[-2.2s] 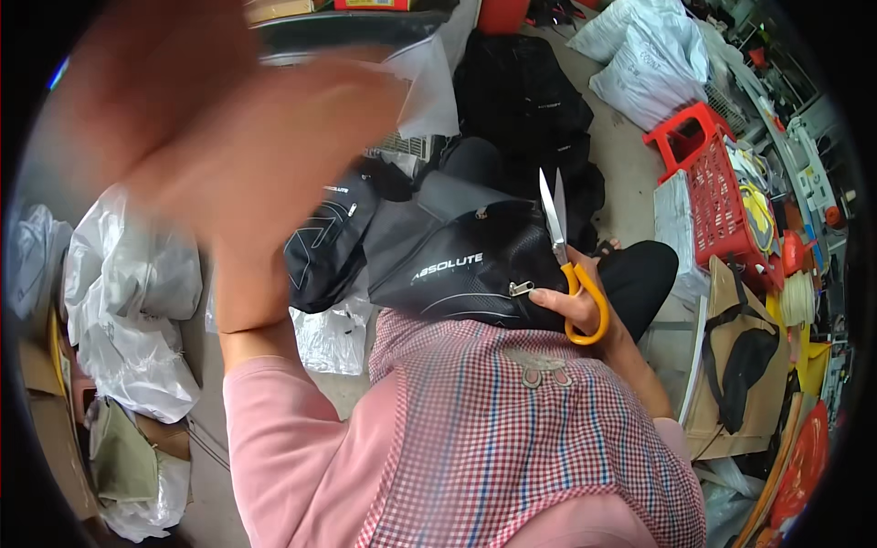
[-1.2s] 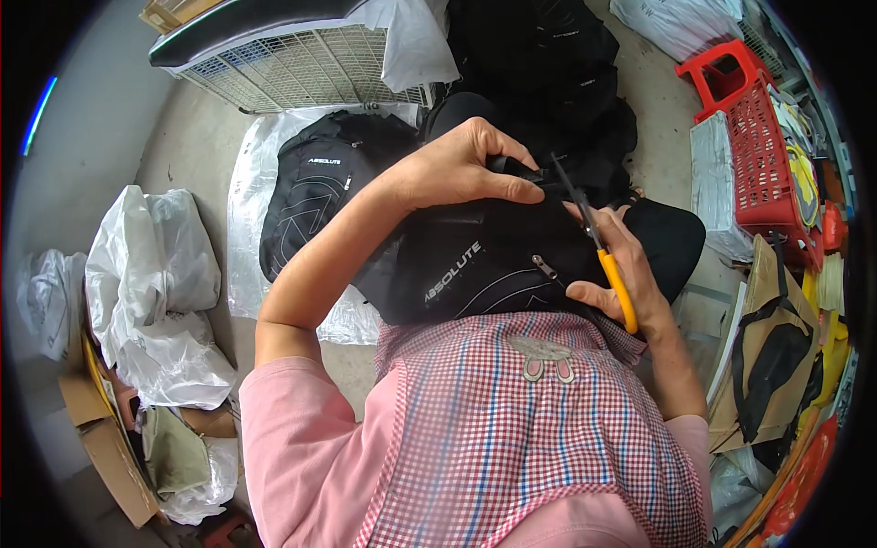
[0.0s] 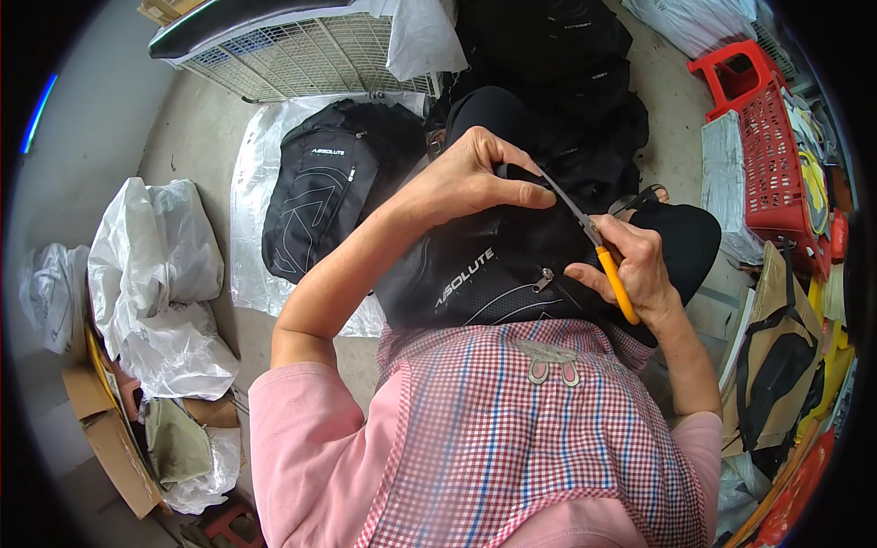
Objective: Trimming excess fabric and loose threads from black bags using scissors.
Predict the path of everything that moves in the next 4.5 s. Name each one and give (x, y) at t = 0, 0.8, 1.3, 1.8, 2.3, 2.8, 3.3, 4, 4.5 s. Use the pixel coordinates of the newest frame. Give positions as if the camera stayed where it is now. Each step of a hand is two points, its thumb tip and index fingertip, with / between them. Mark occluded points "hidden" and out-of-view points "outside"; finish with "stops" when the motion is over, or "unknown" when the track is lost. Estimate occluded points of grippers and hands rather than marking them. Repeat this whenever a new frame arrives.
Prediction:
yellow-handled scissors: (602, 251) (606, 218) (673, 129) (683, 129) (587, 191) (584, 184) (581, 194) stops
black printed backpack panel: (480, 267) (480, 261) (522, 153) (498, 138) (439, 186) (297, 99) (302, 76) (339, 187) (341, 187)
left hand: (550, 199)/(549, 198) (553, 195)/(547, 187) (333, 170)/(387, 137) (373, 161)/(378, 149) (361, 233)/(366, 216) (174, 99)/(211, 69) outside (288, 251)/(294, 252) (295, 264)/(293, 267)
right hand: (563, 278)/(584, 227) (570, 244)/(584, 213) (628, 87)/(609, 68) (668, 84)/(656, 79) (576, 176)/(570, 176) (576, 164)/(564, 164) (577, 172)/(564, 174) (568, 178)/(557, 182) (564, 180)/(554, 184)

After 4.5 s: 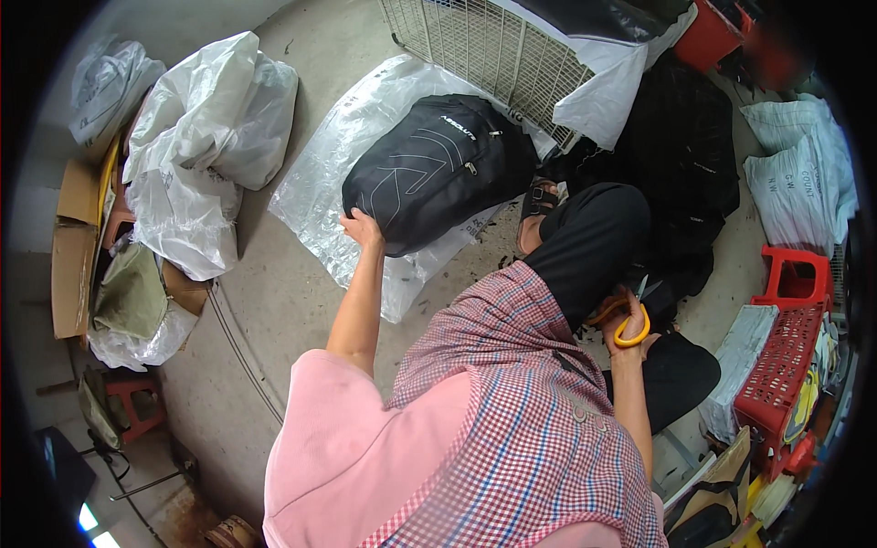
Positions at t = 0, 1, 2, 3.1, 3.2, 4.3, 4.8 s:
yellow-handled scissors: (630, 311) (627, 316) (720, 329) (733, 341) (735, 347) (671, 305) (646, 348)
black printed backpack panel: (436, 171) (451, 158) (421, 142) stops
black printed backpack panel: hidden hidden hidden hidden hidden (616, 259) (592, 255)
left hand: (352, 211)/(346, 211) (407, 168)/(375, 145) (665, 181)/(670, 175) (627, 262)/(627, 260) (657, 232)/(657, 232) (518, 354)/(540, 343) (594, 353)/(607, 350)
right hand: (631, 291)/(621, 289) (620, 297)/(611, 298) (726, 311)/(717, 302) (747, 329)/(737, 312) (749, 336)/(741, 320) (674, 287)/(656, 281) (621, 345)/(638, 322)

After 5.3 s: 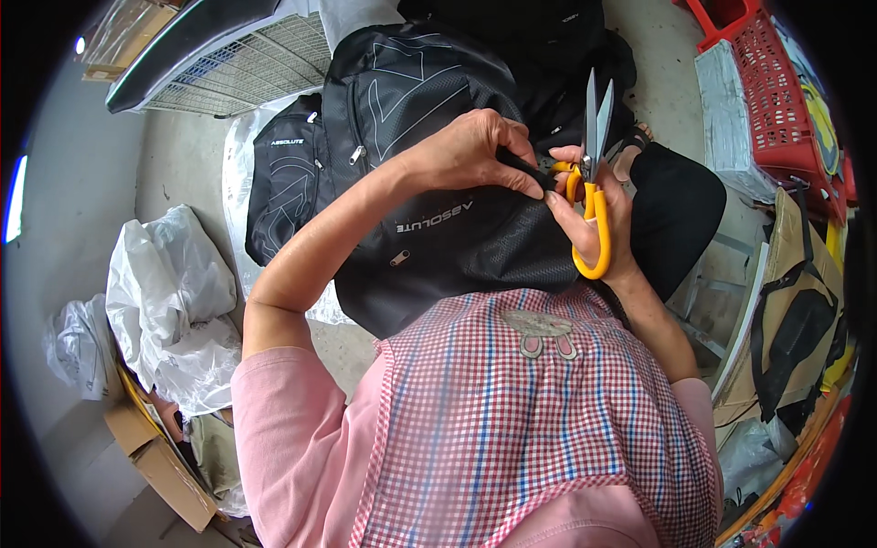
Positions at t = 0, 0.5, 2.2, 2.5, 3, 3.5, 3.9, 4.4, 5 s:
yellow-handled scissors: (591, 185) (594, 228) (678, 180) (611, 184) (563, 182) (593, 136) (573, 151) (583, 163) (601, 111)
black printed backpack panel: (432, 178) (437, 184) outside (450, 163) (426, 184) (439, 173) (434, 196) (435, 210) (449, 210)
right hand: (555, 202)/(555, 158) (564, 253)/(578, 191) (679, 180)/(665, 133) (574, 186)/(585, 146) (532, 207)/(535, 168) (543, 170)/(563, 87) (522, 204)/(535, 106) (529, 207)/(553, 144) (548, 153)/(565, 117)

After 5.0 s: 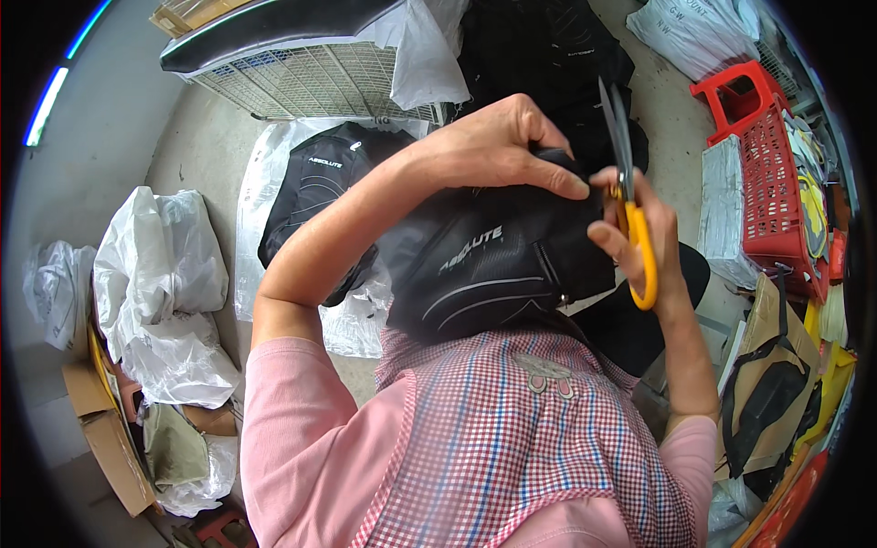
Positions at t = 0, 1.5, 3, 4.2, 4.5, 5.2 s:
yellow-handled scissors: (629, 201) (608, 245) (578, 227) (583, 244) (657, 187) (680, 204)
black printed backpack panel: (493, 260) (448, 206) (244, 122) (349, 208) (489, 120) (489, 120)
left hand: (564, 187)/(549, 185) (304, 206)/(308, 185) (186, 120)/(199, 110) (372, 154)/(353, 149) (424, 95)/(423, 94) (502, 225)/(497, 220)
right hand: (584, 228)/(598, 201) (608, 205)/(598, 202) (572, 208)/(559, 203) (580, 226)/(565, 227) (643, 183)/(637, 175) (686, 174)/(664, 171)

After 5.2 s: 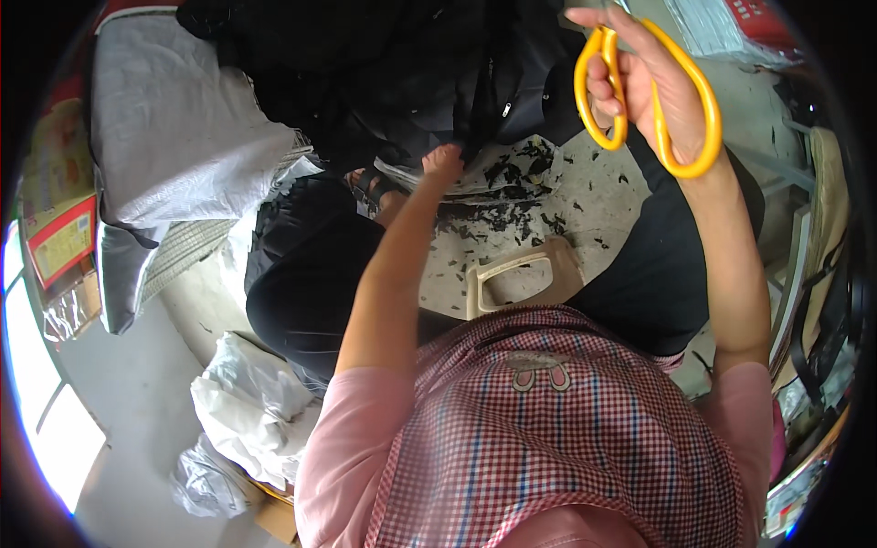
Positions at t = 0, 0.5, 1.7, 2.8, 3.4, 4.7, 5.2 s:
yellow-handled scissors: (633, 68) (622, 43) (705, 75) (697, 57) (700, 64) (694, 60) (646, 313)
black printed backpack panel: (473, 96) (455, 89) outside hidden hidden hidden hidden
black printed backpack panel: hidden hidden (491, 82) (417, 59) (399, 11) (212, 419) (212, 419)
black printed backpack panel: hidden hidden hidden (574, 76) (574, 76) (509, 107) (402, 378)
left hand: (456, 162)/(448, 161) (380, 119)/(398, 111) (460, 70)/(464, 48) (347, 50)/(337, 48) outside (452, 58)/(433, 71) (455, 378)/(447, 352)
right hand: (610, 12)/(571, 23) outside (714, 23)/(650, 7) (712, 19)/outside (711, 26)/(663, 12) (703, 30)/(662, 13) (516, 342)/(515, 253)

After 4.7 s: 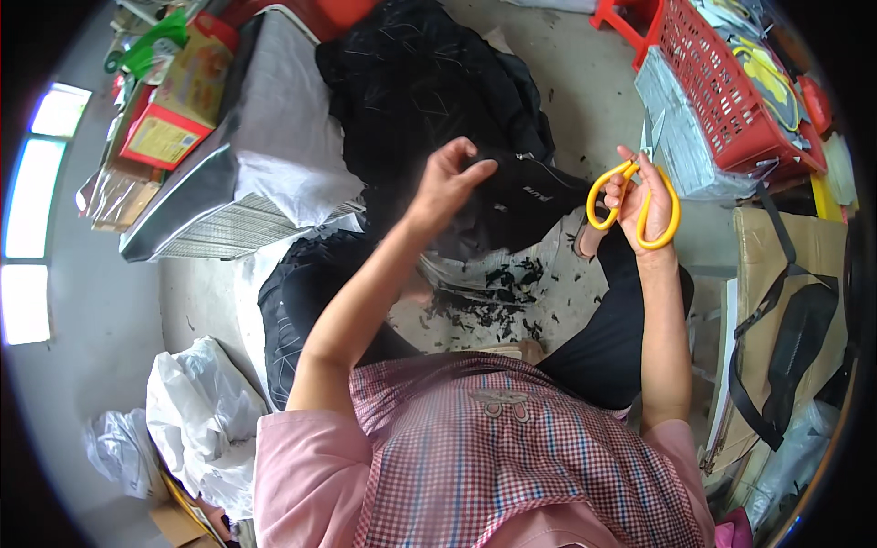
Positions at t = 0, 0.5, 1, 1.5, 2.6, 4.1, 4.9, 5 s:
yellow-handled scissors: (637, 181) (546, 240) (534, 325) (548, 356) (566, 342) (532, 307) (456, 286) (456, 276)
black printed backpack panel: (514, 203) (411, 317) (436, 342) (427, 349) (440, 346) (441, 322) (382, 291) (382, 293)
left hand: (490, 167)/(478, 172) (451, 298)/(454, 272) (428, 332)/(425, 310) (453, 347)/(445, 328) (456, 333)/(444, 322) (449, 284)/(424, 282) (310, 321)/(326, 302) (299, 319)/(314, 301)
right hand: (643, 158)/(621, 151) (490, 264)/(495, 206) (485, 363)/(489, 303) (510, 396)/(519, 299) (516, 381)/(529, 294) (516, 323)/(525, 287) (425, 310)/(439, 289) (422, 292)/(439, 272)

